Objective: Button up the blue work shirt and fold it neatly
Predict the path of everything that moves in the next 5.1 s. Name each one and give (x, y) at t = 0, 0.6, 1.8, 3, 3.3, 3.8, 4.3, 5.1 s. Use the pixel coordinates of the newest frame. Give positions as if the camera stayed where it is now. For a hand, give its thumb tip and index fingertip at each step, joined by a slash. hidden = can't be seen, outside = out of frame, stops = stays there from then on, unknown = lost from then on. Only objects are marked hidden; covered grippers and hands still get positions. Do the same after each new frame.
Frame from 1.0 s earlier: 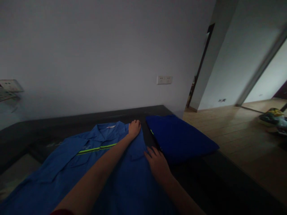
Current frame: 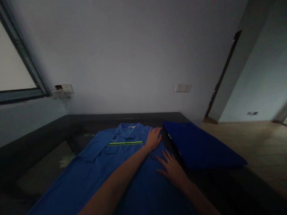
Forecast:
blue work shirt with reflective stripe: (119, 173) (119, 173) (119, 183) (147, 187) (153, 184) (154, 186) (159, 188) (158, 194)
left hand: (161, 136)/(161, 128) (64, 169)/(69, 166) outside outside outside outside outside (130, 143)/(127, 139)
right hand: (156, 170)/(156, 156) (138, 168)/(136, 166) unknown

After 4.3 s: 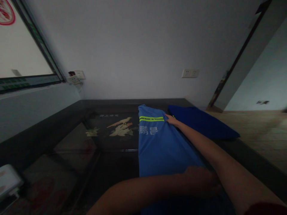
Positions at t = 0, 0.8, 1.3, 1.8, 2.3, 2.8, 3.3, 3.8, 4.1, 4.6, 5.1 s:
blue work shirt with reflective stripe: (164, 153) (163, 157) (157, 151) (140, 144) (147, 149) (146, 149) (145, 149) (145, 147) (146, 149) (149, 148) (149, 149)
left hand: (225, 193)/(218, 186) (140, 121)/(138, 118) unknown
right hand: (165, 121)/(162, 115) (187, 152)/(192, 153) (185, 157)/(185, 157) (165, 144)/(166, 143) (177, 162)/(172, 161) (185, 180)/(171, 174) (202, 198)/(184, 191) (185, 189)/(182, 189) (189, 202)/(183, 196) (202, 199)/(196, 190) (193, 189)/(180, 183)

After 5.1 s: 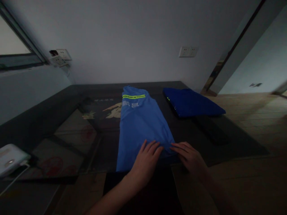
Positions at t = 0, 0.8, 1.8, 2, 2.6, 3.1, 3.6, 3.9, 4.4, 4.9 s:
blue work shirt with reflective stripe: (143, 124) (142, 124) (142, 126) (142, 127) (141, 127) (142, 133) (141, 135) stops
left hand: (153, 156)/(164, 148) (114, 165)/(127, 151) (125, 174)/(135, 154) (122, 168)/(130, 149) (136, 158)/(141, 142) (134, 177)/(142, 155) (132, 165)/(138, 146) (134, 130)/(136, 122) (133, 137)/(136, 126) (131, 110)/(131, 105)
right hand: (179, 152)/(169, 148) (180, 156)/(170, 151) (178, 163)/(172, 154) (180, 161)/(174, 154) (156, 149)/(151, 136) (160, 166)/(153, 148) (160, 166)/(154, 147) (150, 135)/(148, 122) (153, 140)/(150, 128) (144, 110)/(145, 105)

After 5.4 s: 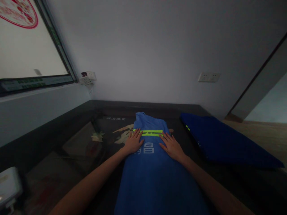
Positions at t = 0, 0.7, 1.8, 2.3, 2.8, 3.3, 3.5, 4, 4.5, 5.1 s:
blue work shirt with reflective stripe: (152, 172) (153, 164) (155, 160) (153, 159) (153, 160) (153, 160) (152, 160) (153, 161) (152, 161) (148, 155)
left hand: (144, 140)/(143, 132) (142, 129)/(140, 123) (142, 128)/(143, 122) (143, 128)/(143, 122) (142, 128)/(142, 121) (142, 128)/(143, 121) (142, 128)/(143, 121) (142, 128)/(143, 122) (142, 127)/(143, 122) (139, 114)/(140, 113)
right hand: (159, 144)/(159, 136) (163, 122)/(163, 120) (140, 110)/(140, 110) (136, 113)/(140, 115) (136, 112)/(139, 112) (134, 112)/(140, 115) (138, 115)/(140, 115) (137, 115)/(139, 113) (139, 113)/(140, 114) (142, 113)/(142, 113)

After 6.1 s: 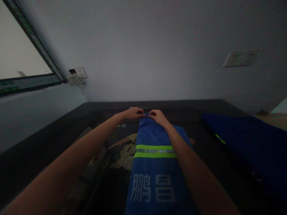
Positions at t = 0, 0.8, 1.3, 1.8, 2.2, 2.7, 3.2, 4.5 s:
right hand: (148, 116)/(148, 116) (147, 119)/(148, 119) (146, 122)/(146, 122) (147, 119)/(147, 118) (148, 119)/(147, 115) (145, 117)/(146, 118) (151, 119)/(152, 117) (151, 117)/(150, 118)

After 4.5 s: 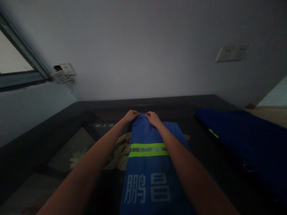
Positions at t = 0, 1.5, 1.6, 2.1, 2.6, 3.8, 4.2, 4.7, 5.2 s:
blue work shirt with reflective stripe: (155, 194) (155, 195) (155, 195) (155, 195) (164, 198) stops
left hand: (141, 114)/(140, 116) (141, 112)/(143, 112) (141, 113)/(143, 112) (142, 115)/(144, 113) (148, 125)/(146, 118) (162, 191)/(168, 177) outside/(170, 200) unknown
right hand: (145, 115)/(145, 115) (145, 113)/(144, 115) (145, 113)/(144, 115) (147, 116)/(147, 116) (146, 117)/(147, 117) outside outside unknown

